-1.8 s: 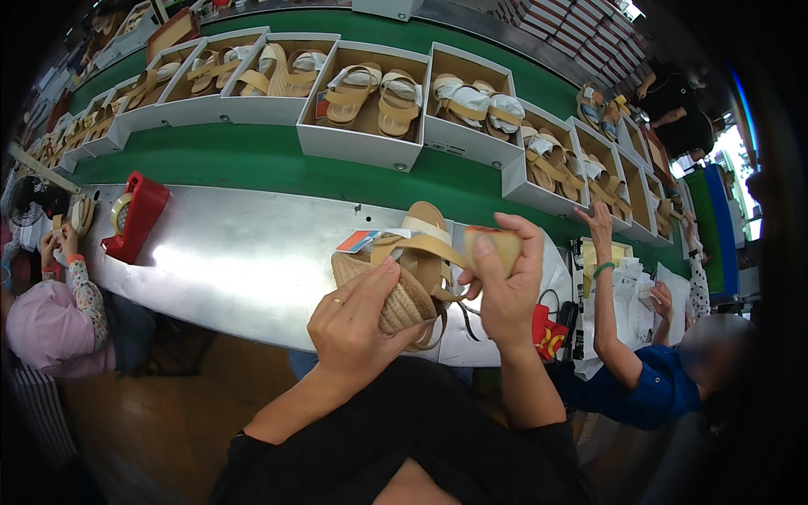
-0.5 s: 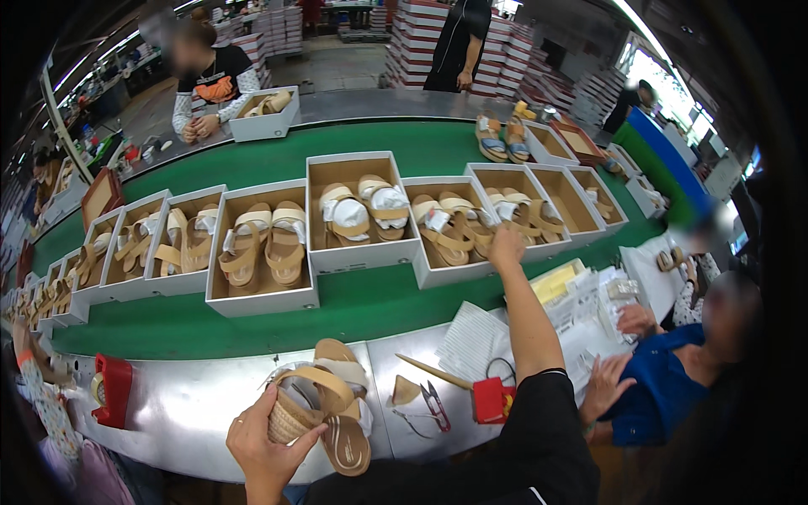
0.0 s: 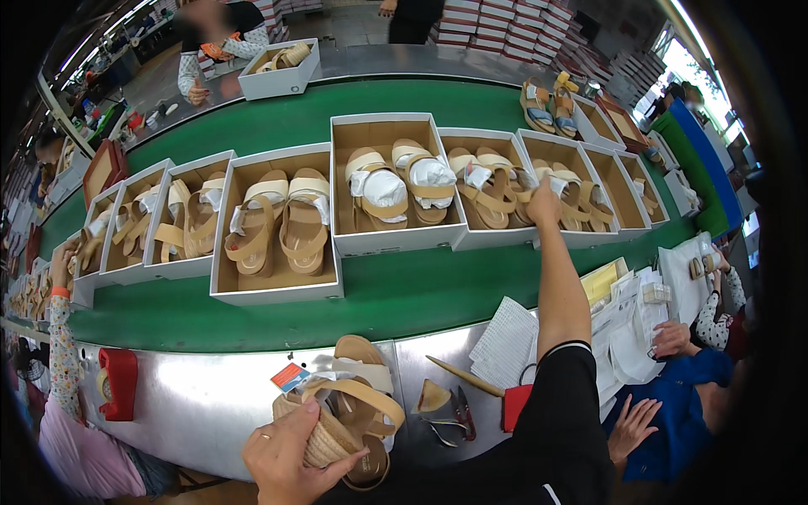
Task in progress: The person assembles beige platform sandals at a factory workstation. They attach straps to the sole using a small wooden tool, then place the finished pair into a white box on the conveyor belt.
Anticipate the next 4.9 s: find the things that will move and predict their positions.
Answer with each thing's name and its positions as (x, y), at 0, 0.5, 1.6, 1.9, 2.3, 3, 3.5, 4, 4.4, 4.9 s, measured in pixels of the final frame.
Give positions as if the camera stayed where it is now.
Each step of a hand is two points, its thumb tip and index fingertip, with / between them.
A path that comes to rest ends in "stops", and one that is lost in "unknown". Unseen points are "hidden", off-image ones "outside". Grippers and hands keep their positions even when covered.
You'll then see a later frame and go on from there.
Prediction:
beige wedge sandal with tag (left foot): (335, 417) (400, 396) (460, 342) (470, 364) (461, 381) (462, 377) (458, 378) (448, 397) stops
red thread snips: (463, 413) (463, 413) (463, 413) (524, 351) (567, 316) (561, 218) (553, 260) (533, 420) (522, 427) (532, 430)
white shoe box: (616, 192) (616, 192) (616, 192) (616, 192) (616, 192) (575, 211) (545, 213) stops
white shoe box: (567, 189) (556, 189) (472, 213) stops
white shoe box with tagged sandals: (490, 187) (475, 189) (384, 213) stops
white shoe box with paper-stuffed sandals: (395, 182) (382, 186) (290, 213) stops
white shoe box with beige sandals: (278, 225) (276, 224) (196, 247) stops
beige wedge sandal with tag (left foot): (555, 193) (543, 190) (462, 217) stops
beige wedge sandal (right foot): (587, 202) (574, 194) (500, 215) stops
left hand: (357, 449)/(312, 406) (410, 425)/(379, 379) (467, 370)/(432, 327) (468, 390)/(447, 349) (458, 410)/(444, 380) (463, 403)/(445, 374) (467, 398)/(449, 373) (467, 424)/(457, 398) (470, 428)/(459, 403) (472, 421)/(464, 397)
right hand: (529, 197)/(540, 180) (515, 202)/(508, 184) (532, 287)/(531, 272) (524, 356)/(529, 346) (566, 316)/(560, 300) (560, 218)/(563, 214) (535, 251)/(536, 240) (501, 417)/(491, 403) (489, 421)/(485, 415) (488, 422)/(499, 419)

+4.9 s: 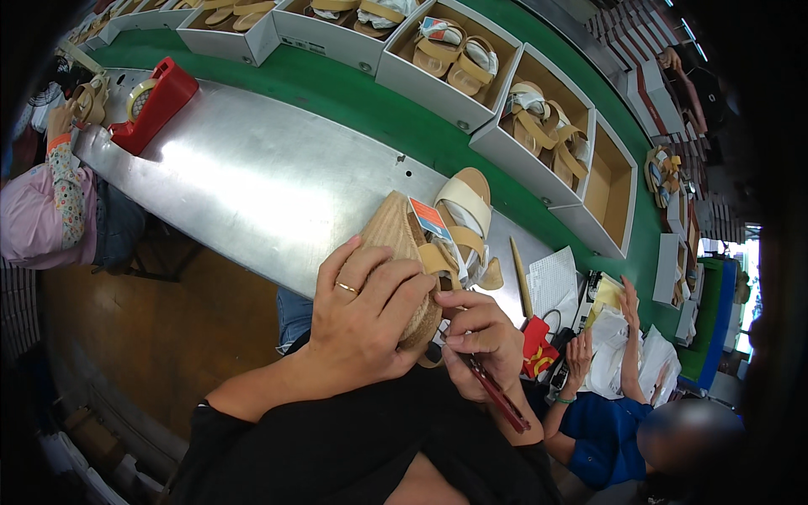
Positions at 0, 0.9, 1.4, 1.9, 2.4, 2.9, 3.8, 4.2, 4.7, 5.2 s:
beige wedge sandal with tag (left foot): (407, 263) (400, 253) (399, 251) (397, 250) (399, 246) (402, 242) (407, 240) (410, 243) (406, 241) (404, 241)
red thread snips: (486, 385) (485, 362) (477, 369) (472, 374) (470, 369) (477, 375) (505, 299) stops
left hand: (417, 324)/(431, 278) (412, 314)/(422, 269) (410, 314)/(419, 271) (409, 312)/(417, 268) (408, 308)/(418, 261) (402, 301)/(418, 247) (411, 287)/(421, 235) (419, 298)/(432, 247) stops
right hand: (436, 337)/(456, 340) (430, 329)/(450, 326) (425, 332)/(443, 330) (419, 330)/(438, 331) (414, 334)/(430, 329) (426, 326)/(445, 319) (473, 305)/(482, 303) (490, 307)/(517, 307) (476, 309)/(508, 307) (475, 314)/(506, 316)

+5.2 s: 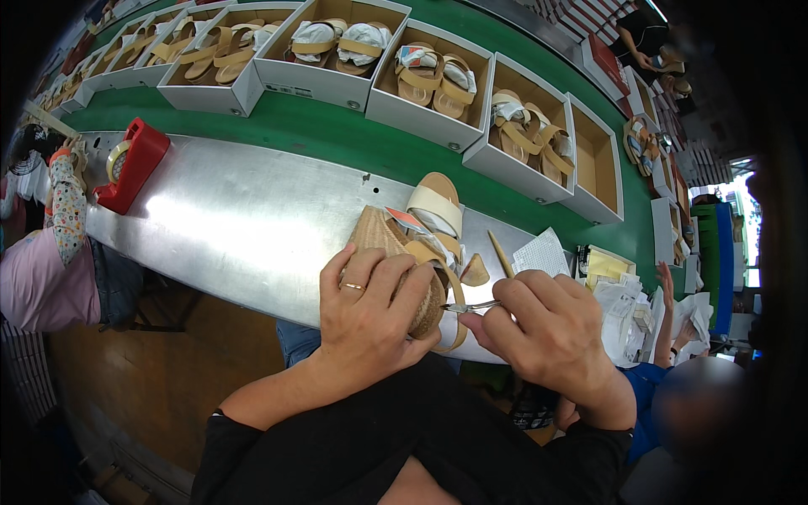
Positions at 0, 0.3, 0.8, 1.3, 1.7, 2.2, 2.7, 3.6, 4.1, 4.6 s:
beige wedge sandal with tag (left foot): (404, 269) (394, 268) (285, 211) (359, 229) (341, 229) (328, 225) (307, 201) (336, 242) (338, 199) (344, 197)
beige wedge sandal (right foot): (434, 234) (434, 234) (434, 234) (434, 234) (432, 238) (453, 242) (517, 234) (421, 249) (403, 193) (413, 205)
small metal nippers: (470, 308) (569, 215) (466, 297) (464, 289) stops
left hand: (426, 321)/(428, 270) (415, 320)/(418, 272) (219, 237)/(229, 220) (352, 277)/(340, 250) (321, 248)/(340, 239) (303, 258)/(325, 227) (291, 260)/(262, 201) (317, 265)/(337, 245) (313, 221)/(342, 219) (313, 216)/(372, 211)
right hand: (479, 324)/(506, 322) (563, 237)/(586, 254) (473, 285)/(478, 286) (452, 292)/(469, 255) (436, 265)/(419, 252) (453, 289)/(431, 265) (467, 284)/(512, 259) (436, 258)/(414, 240) (423, 236)/(427, 208) (399, 245)/(450, 195)

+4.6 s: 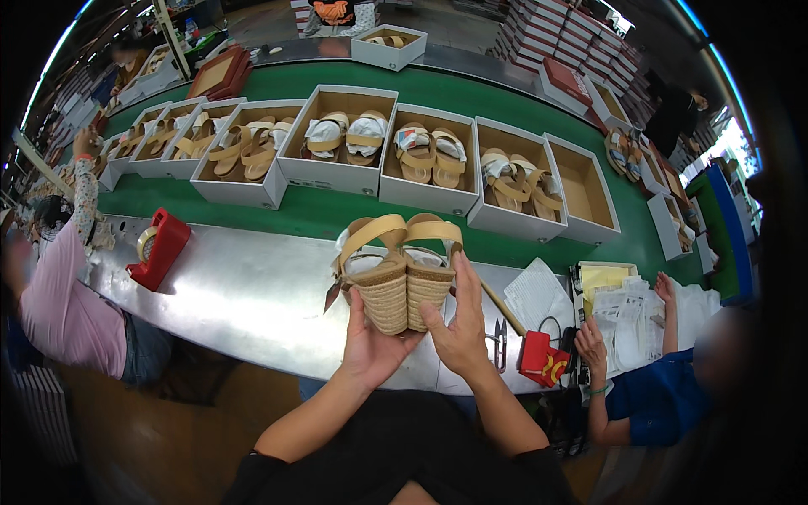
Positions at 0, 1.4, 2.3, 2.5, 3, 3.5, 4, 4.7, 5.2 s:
beige wedge sandal with tag (left foot): (375, 271) (321, 311) stops
beige wedge sandal (right foot): (429, 269) (425, 281) (417, 314) (420, 313) (409, 324) (408, 334) (401, 341) (399, 340) (389, 315)
tan triangular rubber block: hidden (512, 303) (474, 292) (478, 338) (476, 349) (488, 331) (463, 353) (498, 336) (436, 344)
red thread snips: (500, 345) (500, 345) (500, 345) (500, 345) (500, 345) (500, 345) (500, 345) (500, 345) (481, 338)
left hand: (349, 290)/(396, 280) (439, 315)/(416, 249) (435, 352)/(429, 290) (432, 348)/(428, 289) (425, 361)/(420, 305) (431, 388)/(423, 339) (430, 401)/(425, 364) (420, 396)/(407, 352) (390, 355)/(358, 294)
right hand: (423, 303)/(457, 256) (492, 300)/(511, 281) (451, 292)/(473, 271) (451, 333)/(476, 311) (447, 345)/(474, 325) (473, 326)/(490, 310) (450, 350)/(467, 334) (491, 327)/(500, 318) (472, 354)/(487, 330)

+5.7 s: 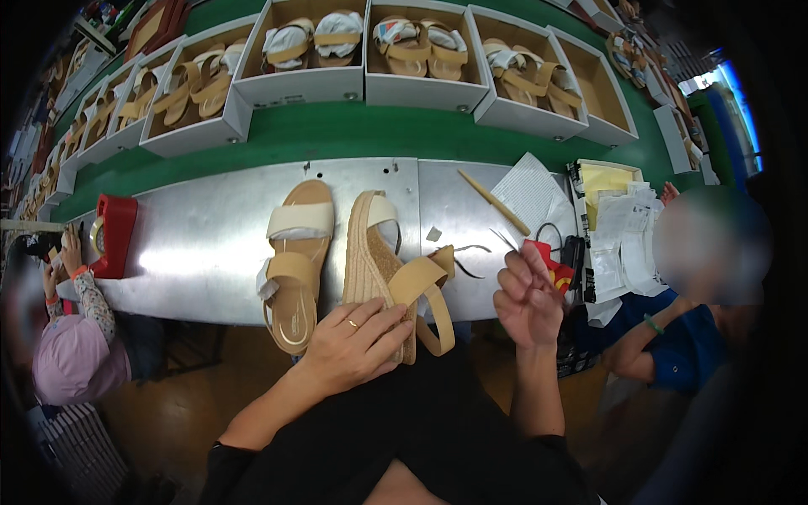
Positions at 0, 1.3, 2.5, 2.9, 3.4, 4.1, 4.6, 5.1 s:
beige wedge sandal (right foot): (389, 275) (378, 296) stops
red thread snips: (520, 256) (460, 367) (468, 360) (471, 371) (468, 361) (474, 373) (480, 363) (481, 359)
left hand: (390, 356)/(407, 320) (390, 380)/(395, 345) (392, 382)/(397, 347) (391, 384)/(393, 349) (394, 383)/(396, 351) (391, 382)/(397, 351) (392, 382)/(398, 349) (386, 378)/(398, 350)
right hand: (532, 296)/(518, 257) (419, 344)/(421, 334) (419, 347)/(424, 338) (422, 352)/(427, 345) (423, 345)/(428, 335) (424, 350)/(431, 341) stops

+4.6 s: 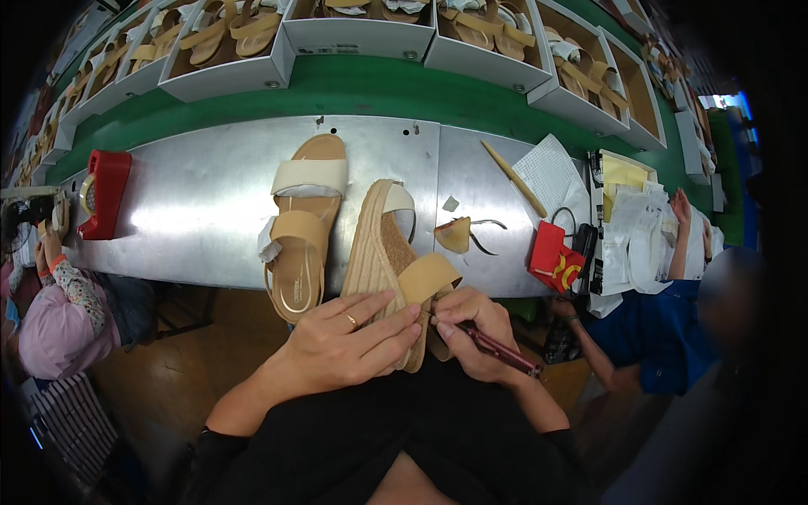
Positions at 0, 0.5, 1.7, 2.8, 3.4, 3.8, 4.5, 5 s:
beige wedge sandal with tag (left foot): (302, 225) (302, 225) (299, 229) (662, 113) (644, 97) stops
beige wedge sandal (right foot): (391, 269) (393, 269) (378, 199) (691, 140) (662, 114) (662, 114) (662, 114) hidden
red thread snips: (494, 346) (495, 342) (476, 219) stops
beige wedge sandal with tag (left foot): (567, 64) (567, 64) (567, 64) (567, 64) (567, 64) (598, 48) (323, 178) (312, 201)
beige wedge sandal (right foot): (603, 83) (603, 83) (603, 83) (603, 83) (603, 83) (632, 72) (388, 171) (372, 198)
left hand: (399, 359)/(409, 325) (393, 355)/(410, 326) (248, 254)/(265, 239) (371, 220)/(346, 187) (361, 226)/(342, 195) (368, 223)/(350, 194) (325, 246)/(316, 208) (306, 230)/(302, 208)
right hand: (439, 326)/(448, 316) (438, 327)/(444, 317) (327, 255)/(369, 237) (683, 148)/(686, 148) (596, 80)/(613, 100) (614, 68)/(619, 76) (353, 203)/(370, 210) (374, 257)/(392, 210)

